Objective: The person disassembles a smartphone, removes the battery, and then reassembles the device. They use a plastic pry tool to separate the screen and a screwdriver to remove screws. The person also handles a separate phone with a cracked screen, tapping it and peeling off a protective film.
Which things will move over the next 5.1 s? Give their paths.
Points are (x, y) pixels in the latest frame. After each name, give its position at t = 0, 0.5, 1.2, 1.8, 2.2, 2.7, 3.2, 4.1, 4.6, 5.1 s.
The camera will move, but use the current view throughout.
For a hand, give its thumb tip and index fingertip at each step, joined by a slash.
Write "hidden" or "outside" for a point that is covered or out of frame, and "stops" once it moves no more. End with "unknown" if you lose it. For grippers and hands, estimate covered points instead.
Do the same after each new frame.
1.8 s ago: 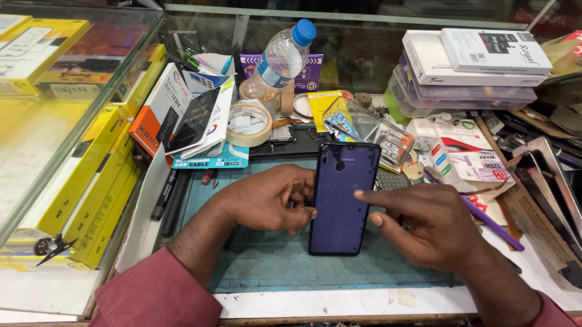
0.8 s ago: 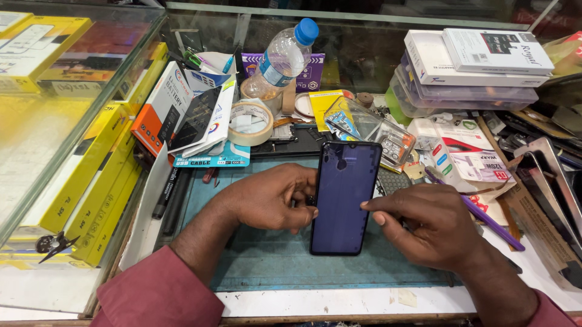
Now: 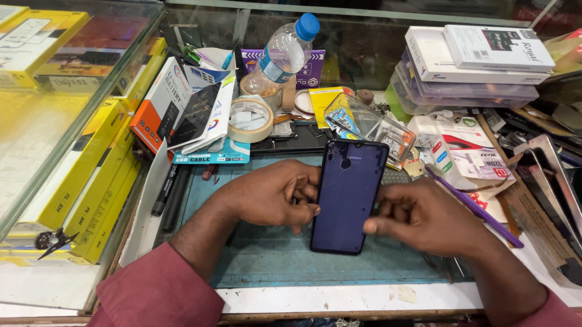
left hand: (316, 216)/(337, 205) (314, 215)/(316, 214) (314, 221)/(326, 214) (312, 222)/(324, 217) (315, 227)/(321, 218) (312, 227)/(320, 222) (318, 224)/(328, 218) (315, 224)/(324, 217) stops
right hand: (371, 226)/(379, 224) (363, 233)/(377, 235) (361, 232)/(370, 233) (360, 232)/(374, 236) (360, 233)/(372, 234) (489, 180)/(500, 171) outside/(579, 225) (557, 203)/outside (382, 186)/(403, 182) (387, 193)/(401, 204)

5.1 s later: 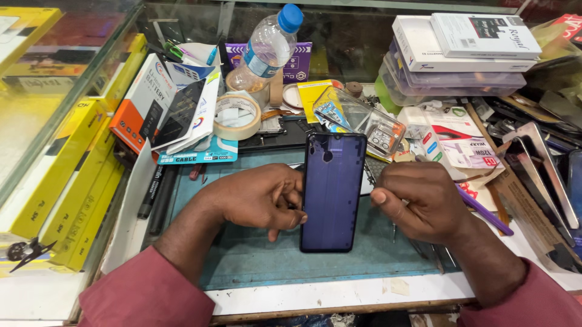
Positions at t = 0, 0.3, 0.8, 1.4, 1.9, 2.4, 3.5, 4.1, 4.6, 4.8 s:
left hand: (301, 223)/(309, 214) (302, 223)/(312, 213) (302, 222)/(310, 213) (300, 224)/(310, 216) (299, 230)/(297, 218) (299, 225)/(308, 215) (299, 226)/(308, 216) (299, 228)/(308, 215) (299, 228)/(307, 217) (298, 229)/(303, 220)
right hand: (375, 190)/(389, 201) (371, 193)/(382, 203) (387, 174)/(393, 189) (382, 186)/(384, 202) (378, 193)/(386, 209) (374, 208)/(371, 204) (370, 192)/(359, 140) (367, 195)/(365, 145) (357, 214)/(345, 170) (351, 250)/(330, 221)

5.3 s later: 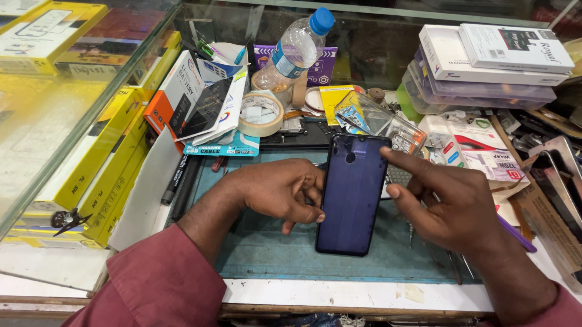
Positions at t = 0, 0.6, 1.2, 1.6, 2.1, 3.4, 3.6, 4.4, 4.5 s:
smartphone with cracked screen and no back cover: (352, 195) (352, 195) (353, 194) (351, 193) (351, 194) (349, 192) (349, 193) (357, 183) (363, 176)
left hand: (319, 221)/(325, 212) (320, 222)/(328, 215) (320, 221)/(326, 212) (319, 221)/(325, 212) (318, 220)/(328, 213) (318, 219)/(328, 212) (318, 219)/(329, 212) (324, 212)/(330, 207) (322, 209)/(332, 202)
right hand: (390, 190)/(386, 151) (394, 192)/(382, 162) (391, 184)/(399, 189) (396, 178)/(405, 188) (394, 186)/(396, 186) (373, 201)/(388, 205) (374, 198)/(385, 202) (373, 209)/(370, 207) (379, 200)/(373, 196)

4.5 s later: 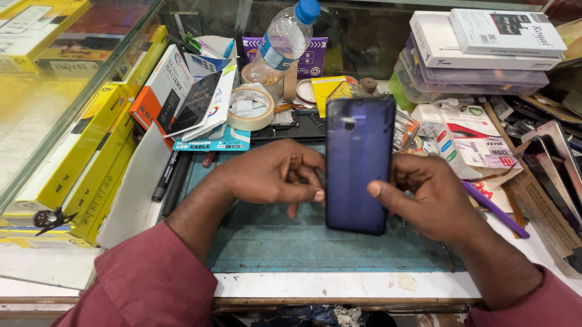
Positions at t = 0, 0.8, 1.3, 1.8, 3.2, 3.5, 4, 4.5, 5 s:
smartphone with cracked screen and no back cover: (359, 165) (397, 136) (355, 148) (347, 146) (356, 128) (356, 129) (345, 133) (346, 154) (358, 169)
left hand: (317, 200)/(327, 193) (337, 175)/(340, 147) (373, 191)/(355, 150) (345, 176)/(357, 149) (347, 160)/(333, 146) (346, 159)/(331, 148) (371, 181)/(344, 137) (357, 201)/(368, 139) (357, 213)/(379, 155)
right hand: (375, 189)/(370, 185) (400, 162)/(415, 160) (368, 193)/(383, 175) (363, 223)/(371, 161) (397, 161)/(376, 149) (395, 162)/(377, 148) (363, 200)/(368, 166) (360, 217)/(369, 166) (374, 201)/(374, 146)

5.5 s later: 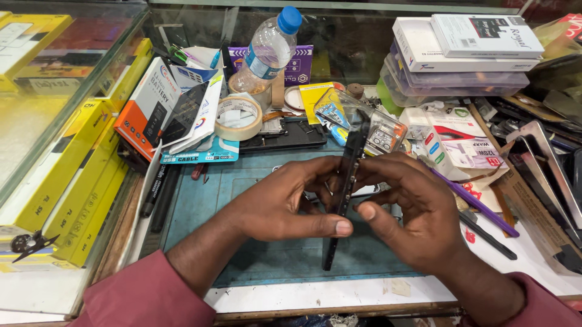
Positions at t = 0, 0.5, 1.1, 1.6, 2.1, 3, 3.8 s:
smartphone with cracked screen and no back cover: (346, 189) (350, 178) (353, 175) (354, 173) (354, 166) (358, 148) (353, 164)
left hand: (345, 233)/(360, 176) (354, 228)/(343, 171) (353, 226)/(331, 168) (354, 224)/(327, 165) (353, 218)/(323, 161) (348, 203)/(317, 126) (338, 191)/(325, 189)
right hand: (363, 208)/(361, 162) (371, 196)/(368, 157) (370, 197)/(366, 155) (370, 195)/(366, 152) (372, 192)/(365, 155) (370, 186)/(362, 153) (371, 174)/(362, 153)

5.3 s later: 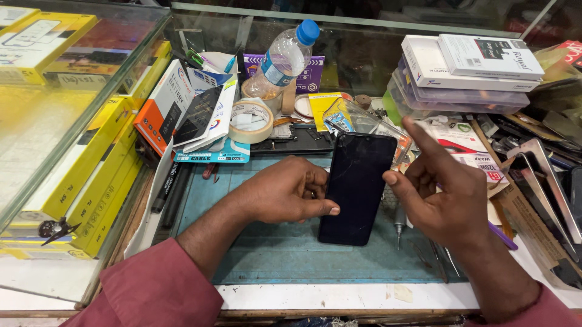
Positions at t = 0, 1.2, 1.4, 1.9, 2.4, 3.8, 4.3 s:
smartphone with cracked screen and no back cover: (357, 189) (356, 190) (357, 190) (358, 191) (357, 190) (356, 185) (353, 172)
left hand: (338, 215)/(326, 208) (336, 216)/(318, 208) (337, 217)/(312, 209) (338, 219)/(313, 209) (336, 216)/(317, 210) (336, 211)/(328, 203) (347, 191)/(346, 182)
right hand: (388, 175)/(407, 121) (371, 220)/(357, 189) (383, 193)/(393, 187) (384, 191)/(388, 162) (375, 226)/(371, 217) (364, 219)/(369, 212) (365, 206)/(378, 193)

